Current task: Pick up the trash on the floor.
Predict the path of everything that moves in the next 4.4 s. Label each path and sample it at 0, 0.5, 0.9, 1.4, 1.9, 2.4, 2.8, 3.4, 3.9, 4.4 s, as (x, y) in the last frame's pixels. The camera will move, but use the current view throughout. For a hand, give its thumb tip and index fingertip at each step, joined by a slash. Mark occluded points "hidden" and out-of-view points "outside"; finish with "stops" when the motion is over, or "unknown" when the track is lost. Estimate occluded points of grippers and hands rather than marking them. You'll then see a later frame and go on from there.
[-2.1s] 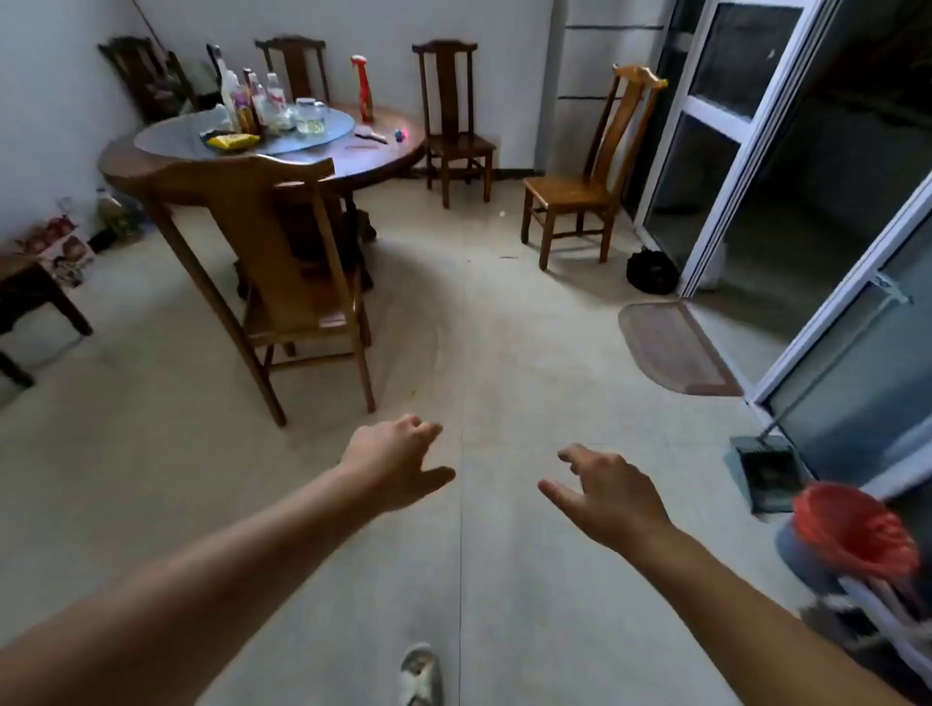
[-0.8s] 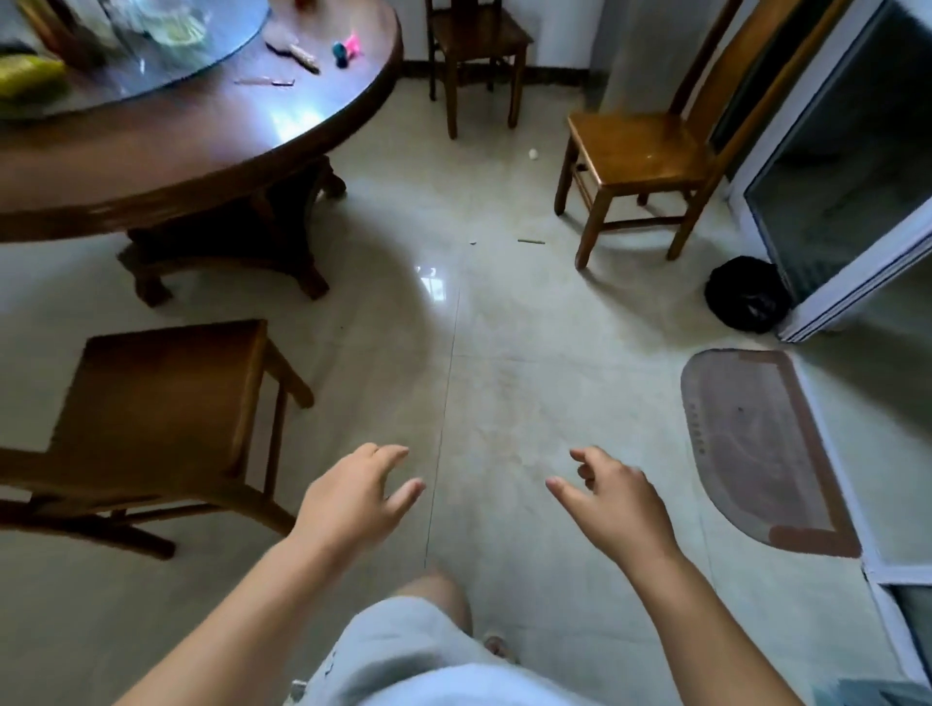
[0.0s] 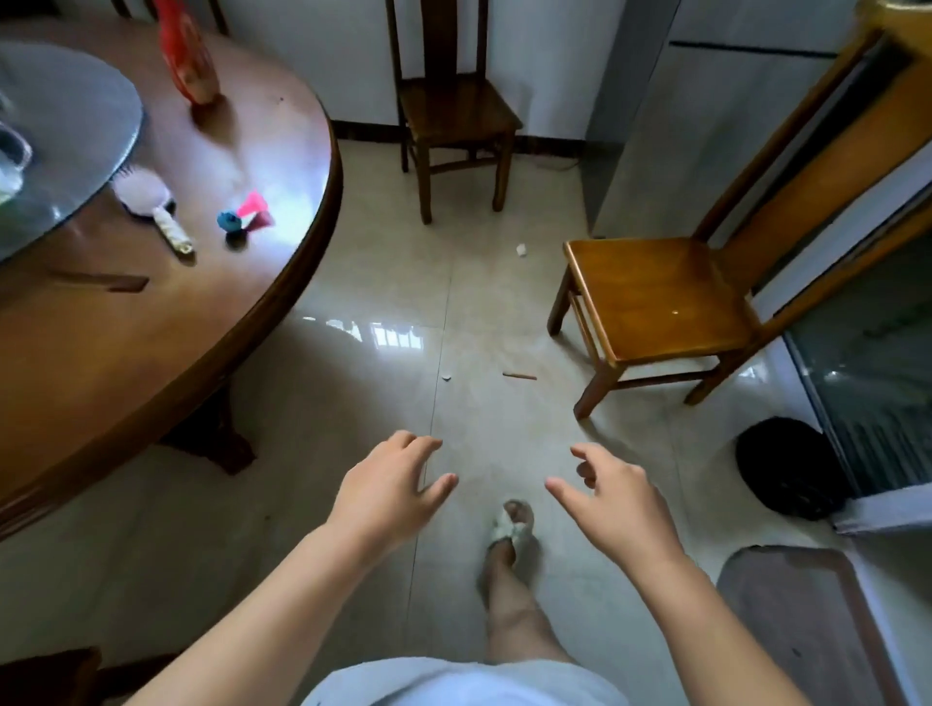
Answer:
thin wooden stick: (520, 376) (520, 376) (520, 376) (520, 376) (509, 375) (502, 360) (512, 273) (523, 249) (512, 291) (524, 270)
left hand: (458, 462)/(446, 425) (474, 257)/(462, 250) (461, 256)/(453, 254) (458, 343)/(453, 339) (452, 371)/(453, 370) (460, 353)/(462, 354) (483, 265)/(485, 269) (497, 240)/(507, 242) (505, 271)/(506, 273) (520, 253)/(518, 242)
right hand: (545, 475)/(568, 439) (532, 256)/(544, 250) (515, 256)/(525, 253) (496, 333)/(500, 329) (514, 378)/(513, 372) (506, 358)/(506, 357) (514, 270)/(513, 272) (523, 246)/(524, 247) (512, 294)/(513, 291) (522, 273)/(524, 270)

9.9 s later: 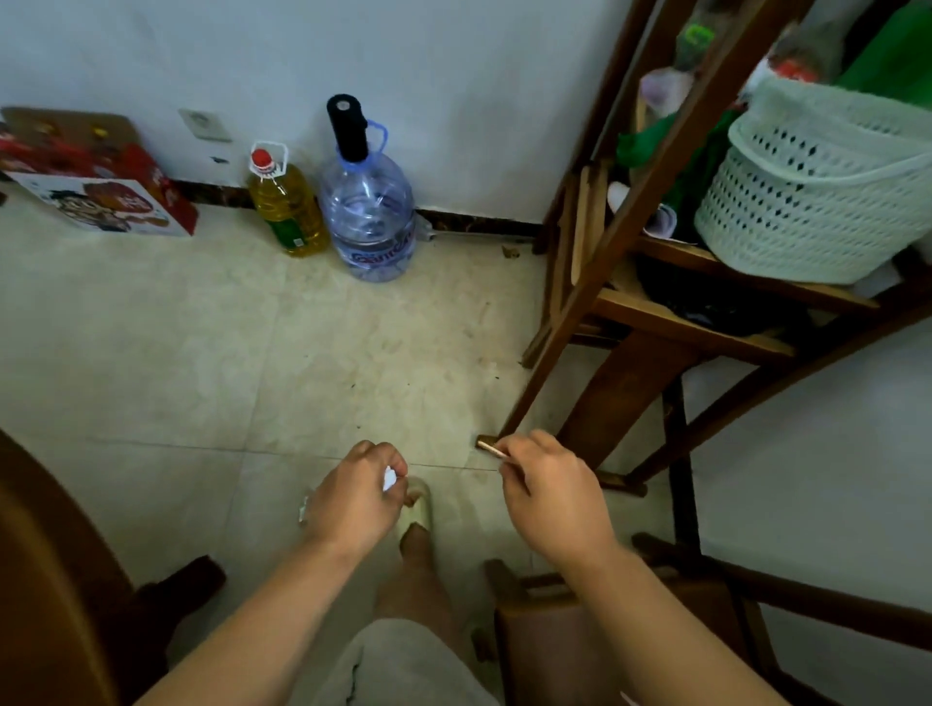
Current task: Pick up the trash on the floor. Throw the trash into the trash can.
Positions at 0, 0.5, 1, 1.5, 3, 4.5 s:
thin wooden stick: (494, 450) (380, 327) (285, 354) (319, 411) (250, 241) outside
crumpled white tissue: (389, 477) (282, 380) (229, 432) (316, 476) hidden hidden
small white labeled bottle: (306, 507) (306, 507) (306, 507) (306, 507) (210, 303) outside
left hand: (401, 472)/(405, 476) (296, 376)/(295, 374) (240, 416)/(238, 419) (321, 463)/(320, 468) (216, 300)/(193, 294) outside
right hand: (501, 456)/(488, 443) (383, 329)/(377, 324) (287, 357)/(283, 354) (321, 412)/(315, 410) (258, 250)/(254, 246) outside

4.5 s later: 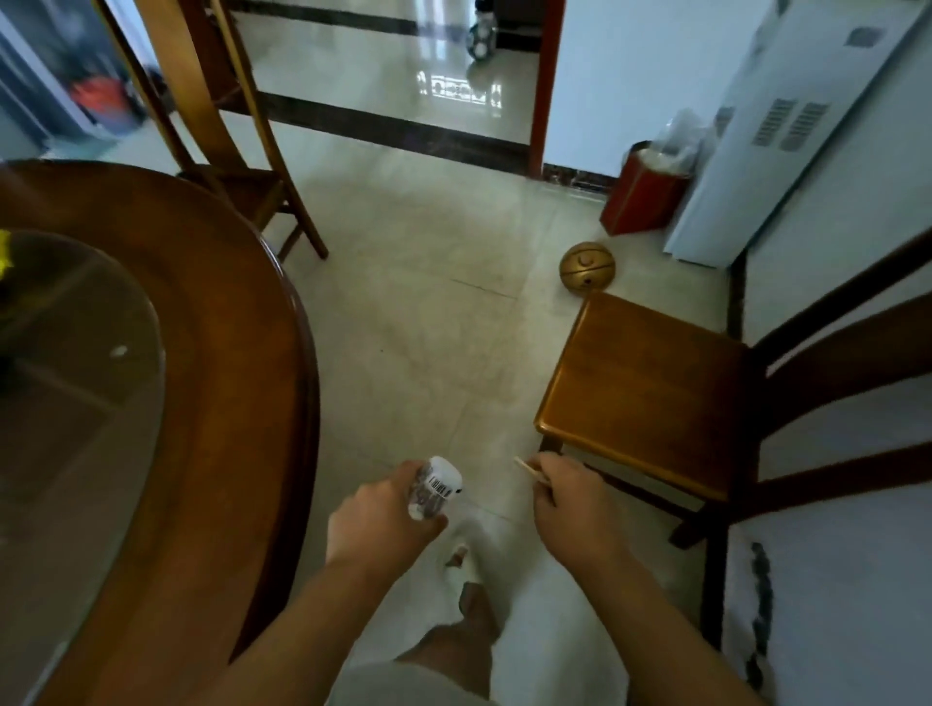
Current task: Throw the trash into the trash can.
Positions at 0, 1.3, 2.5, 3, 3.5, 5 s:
thin wooden stick: (532, 470) (403, 80) outside outside (133, 16) (196, 243)
small white labeled bottle: (433, 488) (339, 109) outside (194, 6) (129, 33) (216, 233)
small yellow wrapper: hidden hidden (212, 222) (212, 222) hidden (219, 252)
left hand: (449, 506)/(427, 457) (352, 107)/(331, 106) outside (202, 2)/(189, 10) (137, 28)/(124, 39) (213, 226)/(213, 233)
right hand: (536, 473)/(523, 459) (408, 80)/(402, 81) outside outside (136, 14)/(129, 19) (216, 239)/(211, 241)

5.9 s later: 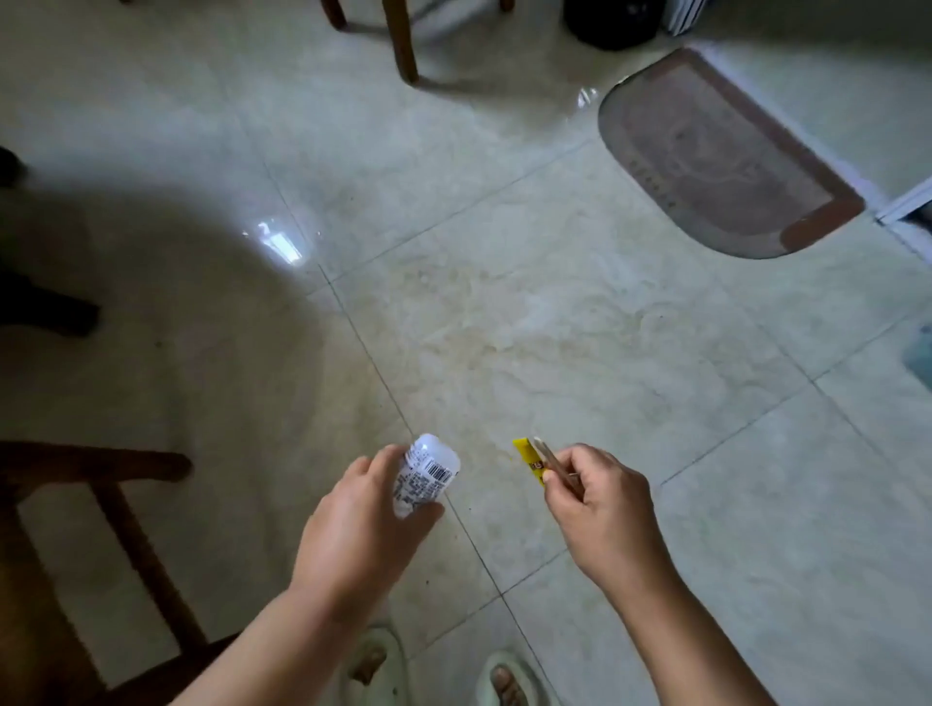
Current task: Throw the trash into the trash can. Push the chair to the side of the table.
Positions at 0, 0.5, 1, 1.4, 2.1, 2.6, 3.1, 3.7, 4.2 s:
thin wooden stick: (552, 461) hidden hidden outside outside hidden hidden hidden hidden
small white labeled bottle: (424, 475) outside hidden outside outside outside hidden hidden hidden
small yellow wrapper: (530, 457) outside hidden outside outside outside hidden hidden hidden
left hand: (444, 491)/(423, 436) outside unknown

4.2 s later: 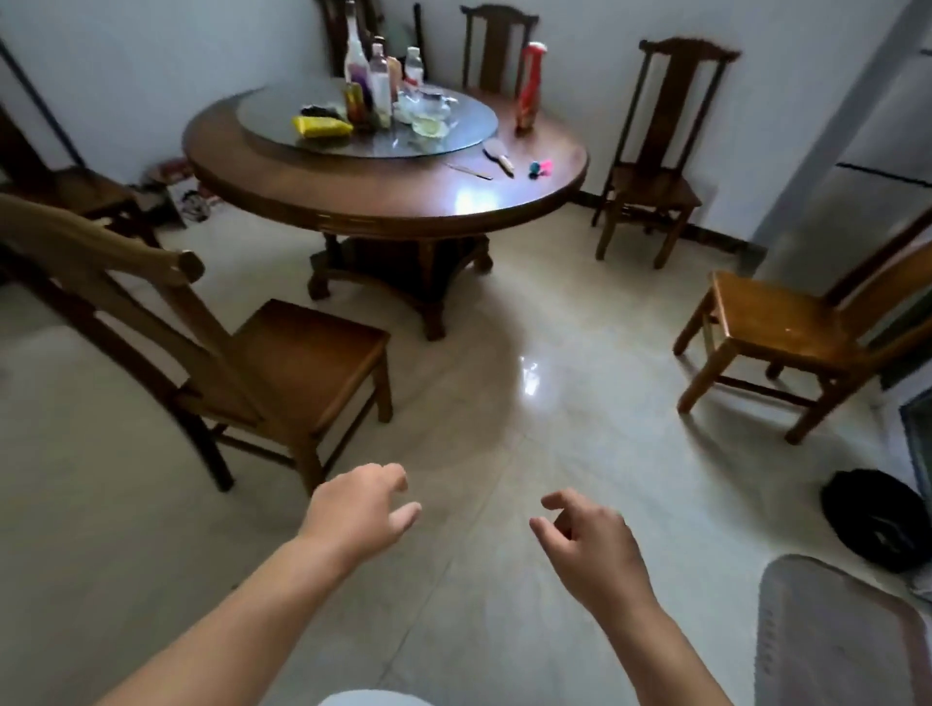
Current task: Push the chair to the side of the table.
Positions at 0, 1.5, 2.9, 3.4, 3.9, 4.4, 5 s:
wooden high-back chair: (233, 357) outside (22, 207) (117, 169) (185, 149) (189, 153) (235, 132)
left hand: (427, 492)/(410, 471) outside/(24, 189) (81, 218)/(90, 180) (156, 180)/(164, 147) (214, 154)/(215, 125) (219, 140)/(217, 116) (349, 133)/(362, 122)
right hand: (532, 510)/(539, 495) outside/(32, 210) (85, 197)/(118, 191) (154, 156)/(188, 154) (217, 135)/(246, 133) (235, 134)/(258, 126) (347, 159)/(356, 159)

